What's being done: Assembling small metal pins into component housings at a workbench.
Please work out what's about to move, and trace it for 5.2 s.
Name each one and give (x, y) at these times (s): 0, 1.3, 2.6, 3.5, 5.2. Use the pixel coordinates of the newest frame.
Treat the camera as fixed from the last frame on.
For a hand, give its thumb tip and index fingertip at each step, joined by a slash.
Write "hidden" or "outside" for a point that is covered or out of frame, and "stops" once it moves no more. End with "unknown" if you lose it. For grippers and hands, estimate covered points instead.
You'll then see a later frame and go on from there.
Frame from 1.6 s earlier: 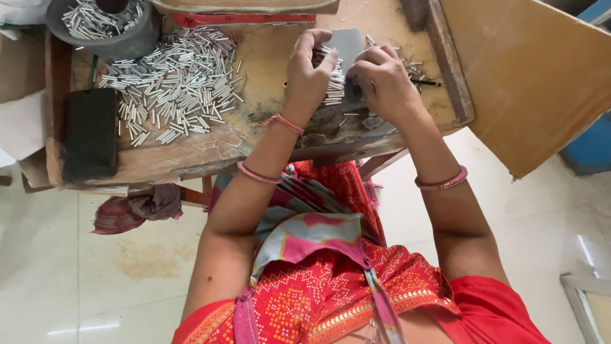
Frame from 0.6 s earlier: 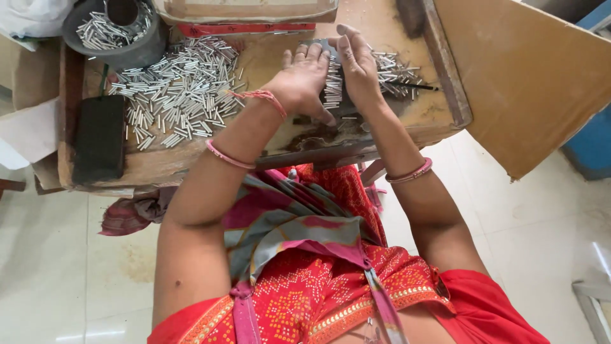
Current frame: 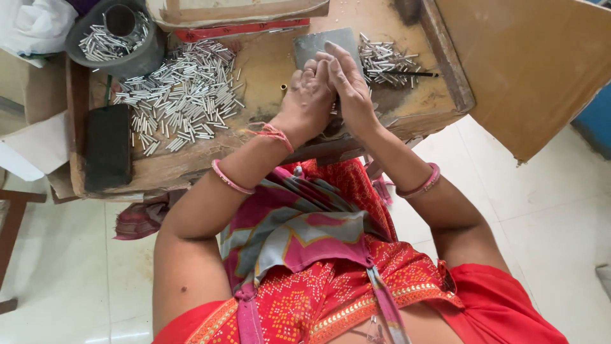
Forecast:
bundle of bristled metal pins: (334, 107) hidden (317, 203) (324, 220) (320, 218)
taped cardboard lid: (239, 10) hidden hidden hidden (272, 33)
left hand: (331, 102)/(332, 61) (345, 97)/(342, 87) (335, 211)/(330, 210) (342, 229)/(335, 220) (338, 229)/(328, 221)
right hand: (338, 63)/(330, 45) (369, 147)/(384, 121) (363, 149)/(376, 128) (340, 206)/(346, 203) (334, 12)/(333, 19)

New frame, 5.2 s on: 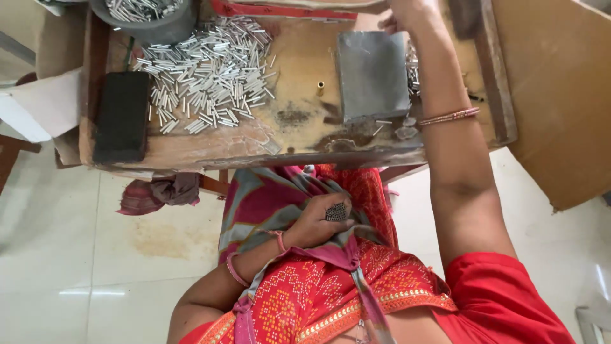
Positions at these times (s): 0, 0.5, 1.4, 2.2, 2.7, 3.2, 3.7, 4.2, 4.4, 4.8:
bundle of bristled metal pins: (335, 212) (334, 142) outside outside outside outside outside hidden hidden hidden
taped cardboard lid: (310, 4) outside outside outside outside outside outside outside outside hidden
left hand: (351, 225)/(342, 215) (318, 123)/(326, 114) outside outside outside outside (293, 0)/outside (254, 154)/(257, 143) (263, 149)/(264, 144) (372, 146)/(370, 141)
right hand: outside outside outside outside outside outside outside outside (433, 70)/(439, 66) (449, 90)/(445, 84)

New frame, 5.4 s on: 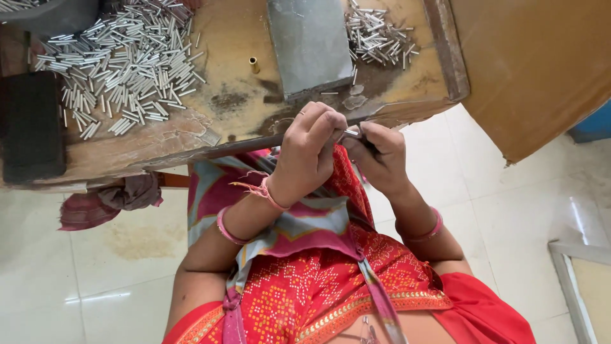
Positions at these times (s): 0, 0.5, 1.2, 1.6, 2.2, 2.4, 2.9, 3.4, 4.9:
thin black stick tool: (370, 147) (374, 118) (362, 134) (366, 147) (370, 162) (372, 168) (368, 170) (372, 167) hidden
bristled metal pin: (351, 133) (330, 88) (303, 64) stops
bristled metal pin: hidden hidden (337, 115) (331, 126) (343, 144) (351, 149) (346, 157) (346, 150) (312, 62)
left hand: (335, 133)/(340, 125) (317, 97)/(322, 89) (329, 115)/(325, 110) (319, 113)/(318, 112) (334, 137)/(330, 132) (341, 143)/(334, 140) (340, 149)/(338, 149) (346, 154)/(339, 149) (330, 105)/(321, 89)
right hand: (348, 141)/(345, 137) (352, 105)/(355, 104) (341, 122)/(347, 117) (351, 137)/(337, 118) (352, 153)/(343, 132) (350, 154)/(352, 149) (352, 159)/(352, 160) (350, 160)/(354, 157) (368, 73)/(374, 64)

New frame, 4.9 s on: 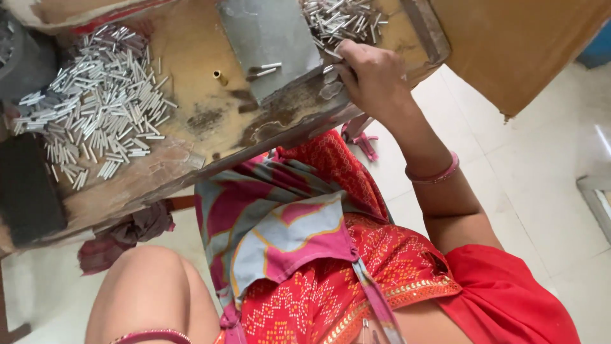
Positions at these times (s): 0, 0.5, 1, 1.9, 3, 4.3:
thin black stick tool: hidden hidden hidden hidden (365, 158) (356, 102)
bristled metal pin: (333, 54) (341, 56) (339, 48) (321, 73) (334, 148) hidden
left hand: (283, 131)/(265, 119) (209, 153)/(199, 148) (243, 126)/(233, 118) (311, 72)/(309, 70) (324, 146)/(323, 141) (294, 93)/(288, 81)
right hand: (338, 65)/(342, 54) (346, 60)/(348, 52) (345, 66)/(353, 53) (344, 80)/(332, 65) (338, 148)/(347, 144) (336, 97)/(342, 89)

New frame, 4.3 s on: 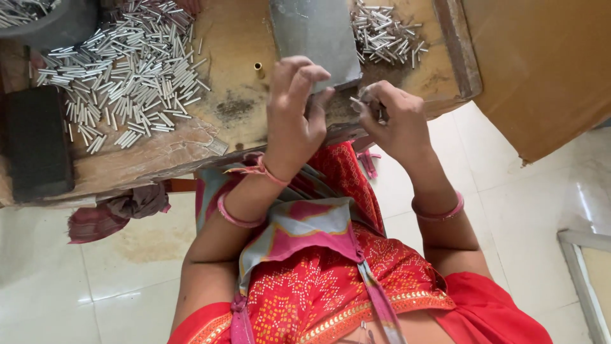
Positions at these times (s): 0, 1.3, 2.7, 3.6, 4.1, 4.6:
thin black stick tool: (381, 113) (380, 164) (380, 164) (405, 72) (400, 104) (395, 135)
bristled metal pin: (357, 102) (360, 148) (362, 147) (350, 68) (342, 19) (342, 19)
bristled metal pin: hidden hidden hidden (382, 56) (371, 67) (373, 122)
left hand: (328, 92)/(326, 79) (344, 145)/(347, 139) (355, 144)/(351, 140) (375, 61)/(375, 45) (365, 56)/(365, 57) (358, 111)/(361, 106)
right hand: (363, 105)/(370, 98) (358, 153)/(361, 147) (361, 149)/(366, 146) (382, 66)/(390, 66) (387, 84)/(376, 57) (374, 124)/(370, 116)

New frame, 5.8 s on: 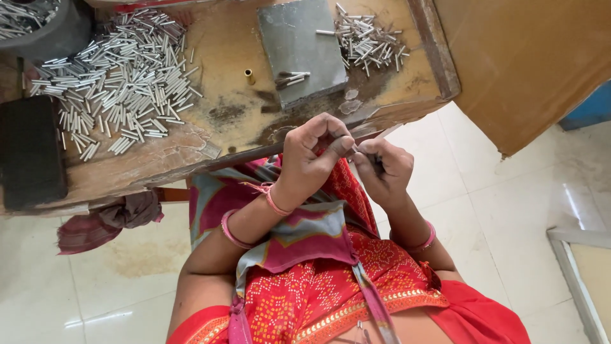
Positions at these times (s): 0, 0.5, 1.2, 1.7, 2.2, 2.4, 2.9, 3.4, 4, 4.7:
thin black stick tool: (378, 164) (383, 137) (390, 97) (384, 128) (379, 158) (383, 160) (381, 160) (380, 168) (385, 146) (391, 117)
bristled metal pin: (354, 148) (310, 90) (290, 82) (290, 82) (290, 82) (290, 82) (290, 82) (290, 82) hidden hidden
bristled metal pin: hidden hidden (364, 89) (359, 108) (357, 136) (359, 141) (368, 145) (358, 152) (327, 114) (294, 73)
bristled metal pin: hidden hidden hidden hidden hidden hidden hidden hidden (371, 68) (361, 104)
left hand: (350, 141)/(343, 140) (308, 97)/(306, 89) (361, 82)/(359, 83) (351, 102)/(349, 100) (345, 130)/(348, 125) (353, 142)/(354, 138) (359, 144)/(358, 139) (356, 146)/(351, 143) (298, 87)/(301, 80) (357, 94)/(354, 95)
right hand: (356, 152)/(358, 151) (372, 70)/(379, 66) (368, 95)/(373, 93) (367, 117)/(361, 93) (362, 144)/(354, 132) (362, 147)/(368, 146) (366, 148)/(367, 146) (361, 154)/(364, 153) (373, 74)/(379, 71) (368, 105)/(369, 99)

